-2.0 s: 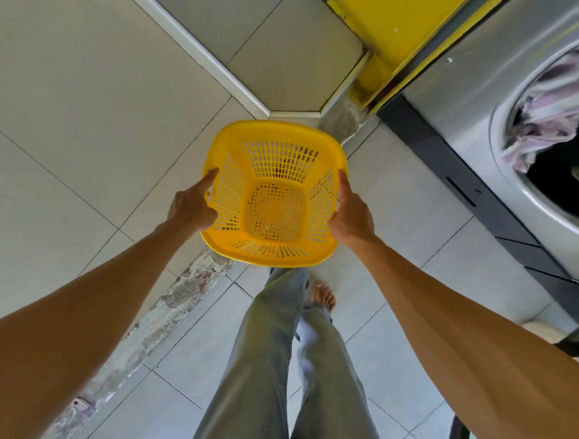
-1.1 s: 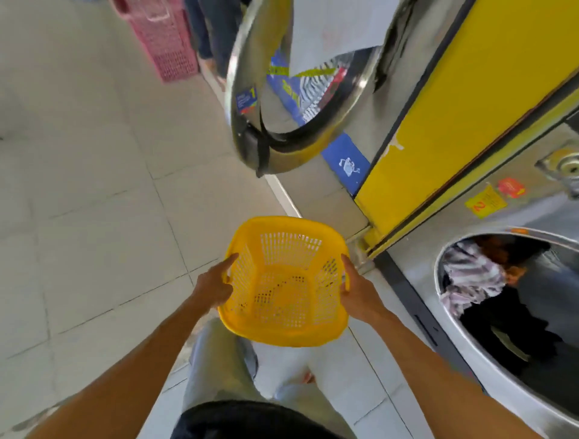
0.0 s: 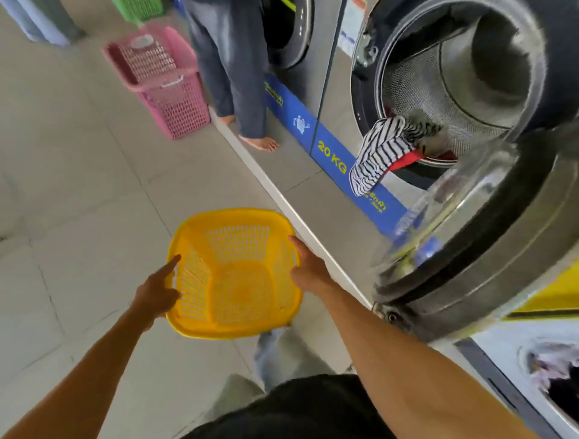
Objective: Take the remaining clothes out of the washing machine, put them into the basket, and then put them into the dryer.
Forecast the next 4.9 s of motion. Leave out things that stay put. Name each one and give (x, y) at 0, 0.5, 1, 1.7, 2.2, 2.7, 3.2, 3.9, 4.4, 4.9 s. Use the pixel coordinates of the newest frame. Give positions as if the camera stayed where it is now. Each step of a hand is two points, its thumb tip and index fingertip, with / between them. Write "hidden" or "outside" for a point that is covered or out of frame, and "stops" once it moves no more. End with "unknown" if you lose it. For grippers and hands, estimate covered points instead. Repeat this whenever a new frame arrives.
yellow plastic laundry basket: (235, 273) (296, 160) (316, 145) (339, 158) (353, 115) stops
black-and-white striped garment: (385, 152) (385, 152) (385, 152) (385, 152) (395, 135) (411, 132) (379, 140) (335, 157) (337, 163) (337, 163)
red shirt with yellow trim: (407, 160) (407, 160) (407, 160) (407, 160) (407, 160) (407, 160) (407, 160) (407, 160) (383, 143) (362, 124)
left hand: (176, 298)/(176, 255) (250, 177)/(259, 158) (281, 154)/(301, 144) (307, 162)/(322, 155) (367, 122)/(384, 110) (394, 104)/(392, 110) (372, 112)/(374, 112) (343, 132)/(345, 133) (340, 157)/(343, 156) (359, 124)/(363, 126)
right hand: (298, 273)/(290, 234) (339, 207)/(344, 185) (344, 197)/(351, 187) (355, 200)/(364, 197) (377, 133)/(406, 119) (414, 115)/(419, 118) (409, 105)/(421, 111) (340, 141)/(336, 137) (383, 138)/(398, 134) (342, 130)/(342, 132)

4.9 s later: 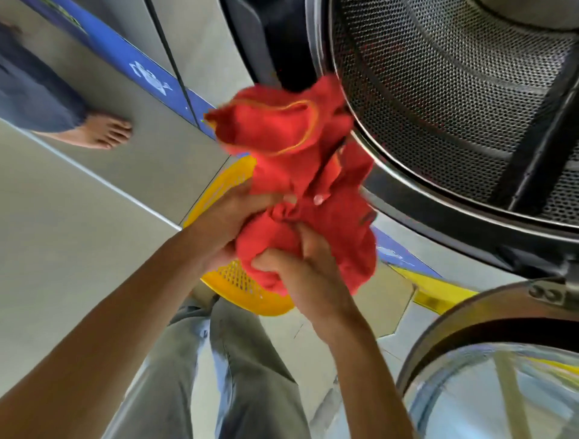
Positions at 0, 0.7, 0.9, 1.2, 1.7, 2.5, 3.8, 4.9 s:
yellow plastic laundry basket: (240, 253) (240, 253) (258, 239) (272, 256) (245, 331) outside outside outside
black-and-white striped garment: (261, 237) (261, 237) (282, 217) (287, 225) (271, 264) outside outside outside
red shirt with yellow trim: (303, 190) (248, 231) (250, 231) (255, 235) (237, 279) outside outside outside
left hand: (296, 200)/(305, 189) (207, 205)/(199, 171) (209, 219)/(213, 175) (200, 223)/(214, 178) (176, 258)/(208, 204) outside outside outside
right hand: (255, 259)/(254, 241) (308, 269)/(321, 242) (300, 272)/(322, 246) (311, 274)/(325, 245) (296, 322)/(320, 284) outside outside outside

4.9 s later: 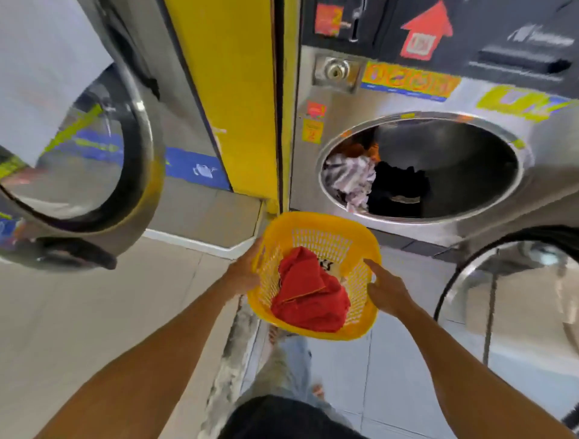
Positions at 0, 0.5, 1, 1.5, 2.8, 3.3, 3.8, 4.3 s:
yellow plastic laundry basket: (314, 275) (245, 271) (240, 273) (232, 282) stops
black-and-white striped garment: (326, 266) (254, 256) (243, 259) (248, 269) (248, 269) (248, 269) (248, 269) (242, 275)
red shirt with yellow trim: (308, 292) (257, 294) (249, 289) (251, 291) (255, 274) (365, 240) (375, 185) (385, 193)
left hand: (260, 285)/(265, 236) (205, 290)/(190, 260) (212, 305)/(194, 291) (238, 288)/(230, 280) (241, 258)/(239, 250) (354, 203)/(356, 197) (342, 189)/(342, 185) (250, 274)/(247, 274)
right hand: (372, 290)/(365, 261) (286, 260)/(275, 251) (273, 265)/(268, 258) (248, 284)/(234, 263) (256, 232)/(257, 238) (364, 202)/(362, 205) (386, 178)/(385, 177) (253, 260)/(247, 261)

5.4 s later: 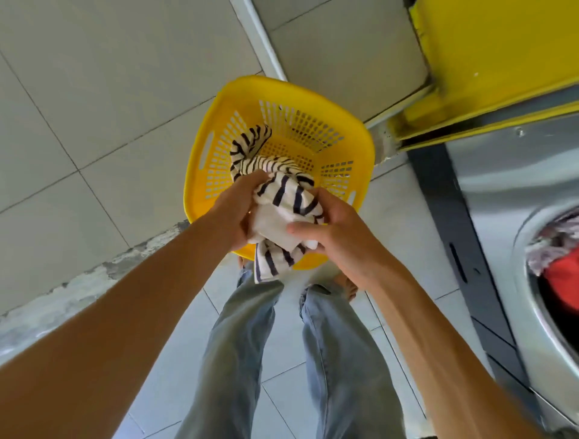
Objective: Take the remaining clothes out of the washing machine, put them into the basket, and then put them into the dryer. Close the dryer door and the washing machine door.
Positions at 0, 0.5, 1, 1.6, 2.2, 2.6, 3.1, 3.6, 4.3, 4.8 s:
yellow plastic laundry basket: (279, 167) (279, 167) (279, 167) (279, 167) (279, 167) (274, 167) (246, 145) (239, 124) stops
black-and-white striped garment: (279, 208) (382, 253) (524, 315) outside outside stops

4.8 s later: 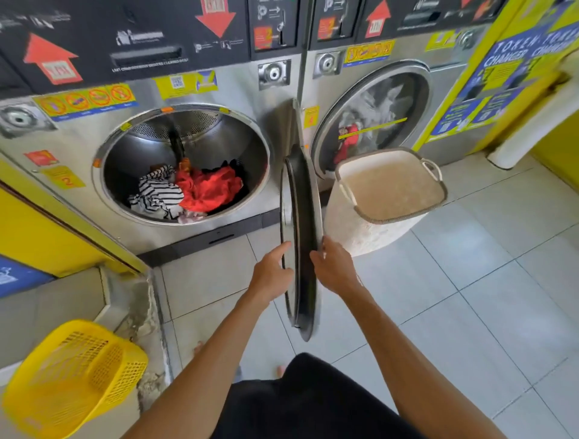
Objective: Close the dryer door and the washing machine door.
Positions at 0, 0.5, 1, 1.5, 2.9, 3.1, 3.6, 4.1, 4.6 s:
round glass dryer door with black seal: (300, 243) (241, 204) (220, 187) (207, 176) (209, 173) (144, 213) stops
left hand: (288, 271)/(291, 238) (180, 250)/(184, 224) (121, 203)/(120, 182) (103, 167)/(106, 154) (77, 189)/(64, 170) (31, 238)/(4, 222) outside outside outside
right hand: (313, 251)/(314, 250) (178, 225)/(186, 232) (128, 182)/(132, 184) (115, 148)/(115, 150) (93, 173)/(100, 180) (50, 213)/(48, 213) outside outside outside

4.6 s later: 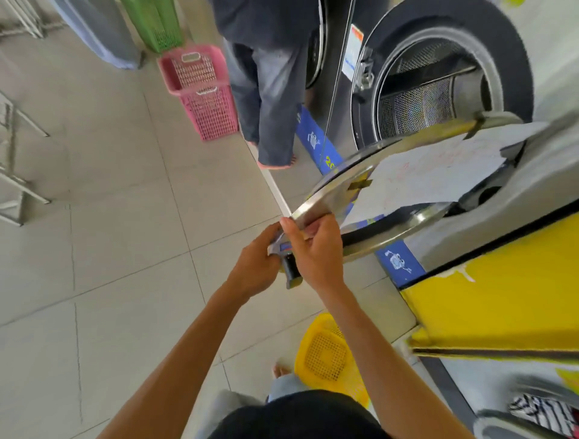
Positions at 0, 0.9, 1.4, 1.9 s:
round steel washing machine door with paper note: (398, 190) (399, 146) (399, 137) (418, 126)
left hand: (278, 252)/(292, 227) (270, 99)/(290, 74) (328, 71)/(339, 34) (356, 50)/(367, 15)
right hand: (285, 219)/(307, 230) (304, 86)/(304, 96) (360, 54)/(372, 29) (395, 24)/outside

